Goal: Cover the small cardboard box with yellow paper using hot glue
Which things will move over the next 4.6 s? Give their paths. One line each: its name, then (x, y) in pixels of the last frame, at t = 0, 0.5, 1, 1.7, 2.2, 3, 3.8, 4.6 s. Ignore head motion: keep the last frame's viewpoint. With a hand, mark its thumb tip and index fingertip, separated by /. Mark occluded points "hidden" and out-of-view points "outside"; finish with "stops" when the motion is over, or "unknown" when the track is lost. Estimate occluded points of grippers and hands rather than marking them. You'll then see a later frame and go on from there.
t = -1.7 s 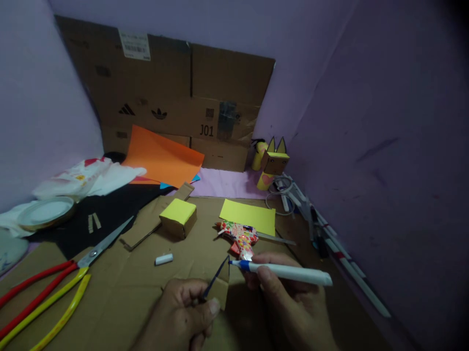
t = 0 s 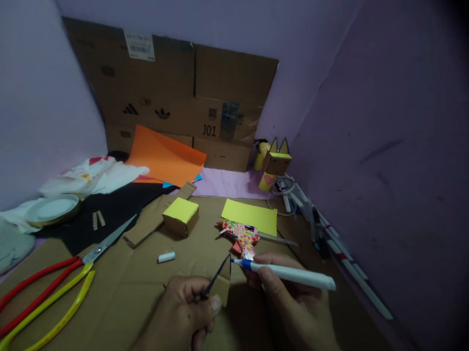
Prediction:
white marker with blue tip: (284, 274) (287, 274) (285, 275) (287, 281) (287, 281) (278, 285) (281, 299) (285, 299)
right hand: (259, 268)/(255, 263) (261, 267)/(256, 260) (263, 269)/(256, 266) (260, 274)/(256, 273) (258, 274)/(254, 273) (252, 285)/(249, 281) (250, 295)/(246, 287) (254, 289)/(247, 284)

